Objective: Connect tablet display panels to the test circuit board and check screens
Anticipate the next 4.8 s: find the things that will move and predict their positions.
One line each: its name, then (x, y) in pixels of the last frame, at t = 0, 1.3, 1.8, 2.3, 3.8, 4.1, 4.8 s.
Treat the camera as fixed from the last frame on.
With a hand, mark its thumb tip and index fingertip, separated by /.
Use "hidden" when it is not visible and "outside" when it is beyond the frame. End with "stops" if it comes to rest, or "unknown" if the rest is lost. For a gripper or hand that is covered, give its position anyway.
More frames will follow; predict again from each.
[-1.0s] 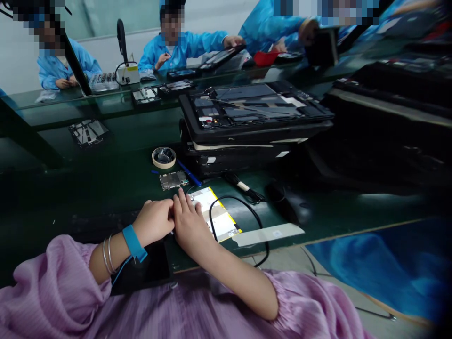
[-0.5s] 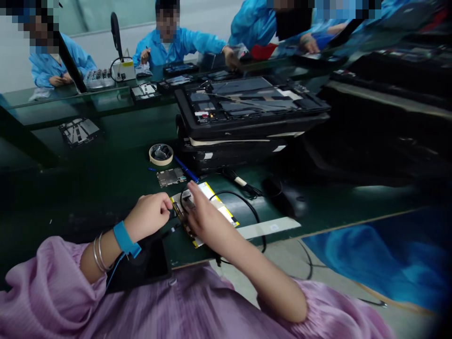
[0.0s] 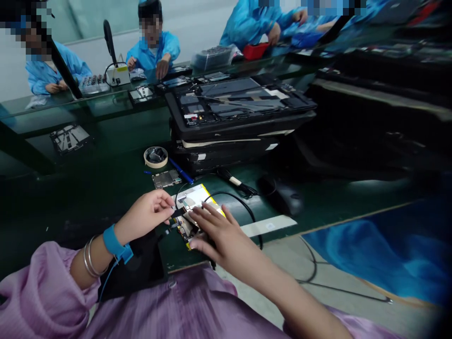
left hand: (174, 210)/(174, 208) (167, 216)/(168, 221) (167, 219)/(168, 225) (168, 220)/(168, 226) (170, 217)/(178, 222) (169, 220)/(175, 214) unknown
right hand: (189, 234)/(186, 213) (189, 239)/(187, 207) (181, 233)/(174, 213) (182, 230)/(175, 214) (183, 234)/(173, 219) (180, 238)/(173, 220) (198, 209)/(189, 202)

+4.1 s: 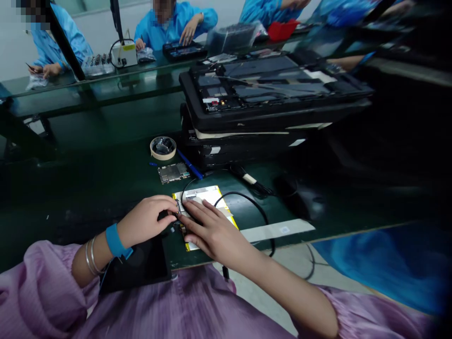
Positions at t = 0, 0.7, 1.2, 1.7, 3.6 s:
black tablet display panel: (121, 256) (121, 256) (116, 250) (110, 254) (107, 258)
right hand: (186, 237)/(178, 217) (206, 207)/(196, 198) (205, 208)/(196, 198) (204, 209)/(194, 195) (186, 276)/(183, 270)

